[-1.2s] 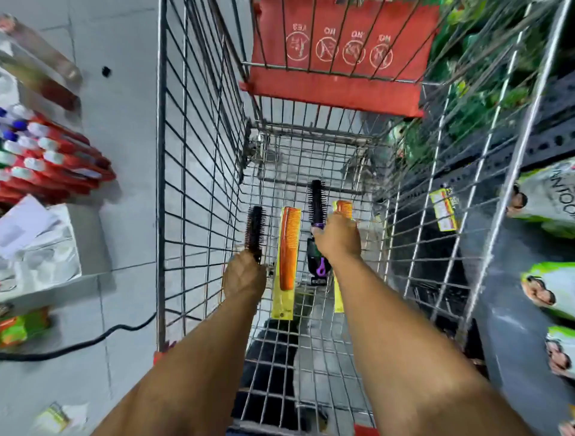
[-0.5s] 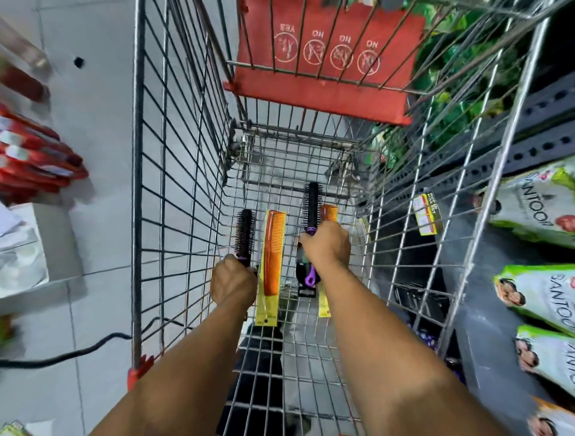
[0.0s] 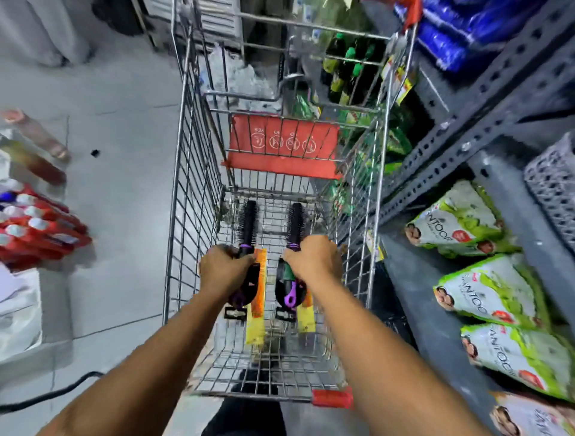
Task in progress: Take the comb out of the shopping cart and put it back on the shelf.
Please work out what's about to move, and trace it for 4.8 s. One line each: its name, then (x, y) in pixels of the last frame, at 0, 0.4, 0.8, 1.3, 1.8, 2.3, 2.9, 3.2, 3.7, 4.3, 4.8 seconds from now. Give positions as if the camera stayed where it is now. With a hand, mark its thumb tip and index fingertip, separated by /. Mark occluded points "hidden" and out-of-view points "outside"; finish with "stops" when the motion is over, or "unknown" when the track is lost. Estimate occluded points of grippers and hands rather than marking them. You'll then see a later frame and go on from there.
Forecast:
black and purple round hairbrush: (244, 253) (313, 270) (514, 370) outside outside outside outside outside outside hidden hidden
black and purple round hairbrush: (293, 254) (393, 288) outside outside hidden outside outside outside outside hidden hidden
left hand: (257, 253)/(245, 259) (323, 265)/(302, 277) (510, 348)/(467, 355) outside outside outside outside outside outside outside/(539, 166) (261, 213)/(239, 183)
right hand: (287, 248)/(300, 256) (380, 273)/(408, 295) outside outside unknown

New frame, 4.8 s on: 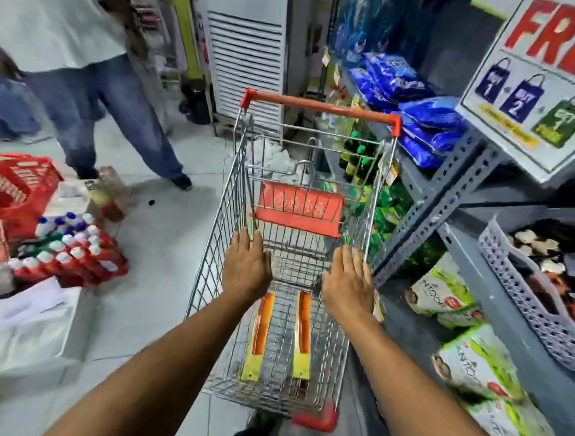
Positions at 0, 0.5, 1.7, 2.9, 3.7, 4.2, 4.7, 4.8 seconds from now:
orange comb on yellow card: (260, 335) (260, 335) (254, 332) (389, 308) outside outside hidden hidden
orange comb on yellow card: (303, 334) (303, 334) (303, 323) (489, 358) hidden hidden hidden hidden
left hand: (268, 246)/(257, 226) (251, 315)/(241, 314) (259, 311)/(252, 319) (439, 317)/(436, 332) unknown
right hand: (327, 268)/(342, 242) (299, 313)/(302, 313) (307, 322)/(306, 325) (516, 355)/(514, 367) unknown

